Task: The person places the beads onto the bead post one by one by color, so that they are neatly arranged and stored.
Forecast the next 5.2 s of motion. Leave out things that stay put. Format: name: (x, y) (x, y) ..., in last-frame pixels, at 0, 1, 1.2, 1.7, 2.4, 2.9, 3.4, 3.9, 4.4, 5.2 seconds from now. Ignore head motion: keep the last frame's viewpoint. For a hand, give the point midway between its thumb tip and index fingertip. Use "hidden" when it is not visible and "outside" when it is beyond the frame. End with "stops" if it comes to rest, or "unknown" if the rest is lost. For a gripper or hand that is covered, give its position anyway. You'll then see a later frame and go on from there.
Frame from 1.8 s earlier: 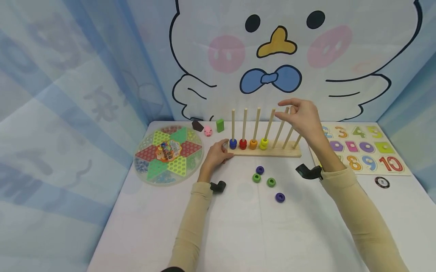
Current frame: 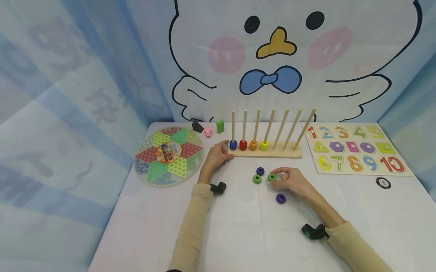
green wooden bead: (272, 178) (290, 106) (288, 108) (274, 147) stops
green wooden bead: (257, 179) (257, 179) (257, 179) (257, 179) (257, 179) (257, 178) (257, 179) (257, 180) (269, 152) (289, 106)
right hand: (272, 177) (289, 107) (288, 108) (286, 119) (258, 172) (256, 177) (255, 179) (256, 180) (270, 153) (289, 107)

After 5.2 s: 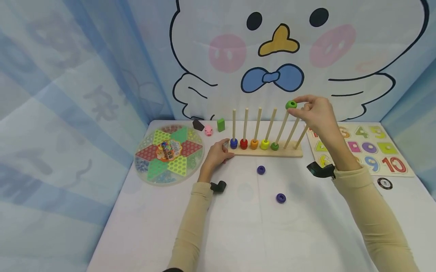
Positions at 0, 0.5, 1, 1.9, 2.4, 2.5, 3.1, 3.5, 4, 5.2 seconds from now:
green wooden bead: (291, 105) (277, 142) stops
purple wooden bead: (261, 170) (261, 170) (261, 170) (261, 169) (264, 165) (266, 162) (298, 116) (307, 103) (287, 145) (287, 145)
right hand: (291, 106) (294, 113) (279, 144) (260, 169) (263, 165) (265, 162) (296, 118) (305, 104) (302, 113) (279, 197)

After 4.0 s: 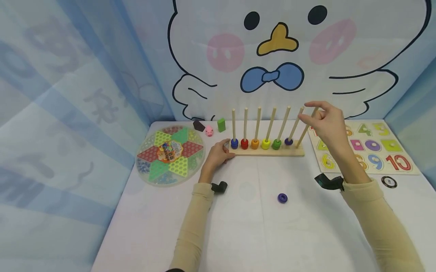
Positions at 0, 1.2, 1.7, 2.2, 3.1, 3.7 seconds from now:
purple wooden bead: (282, 198) (282, 197) (281, 193) (296, 144) (303, 107) (287, 142)
right hand: (302, 112) (281, 197) (280, 192) (295, 144) (301, 107) (295, 136)

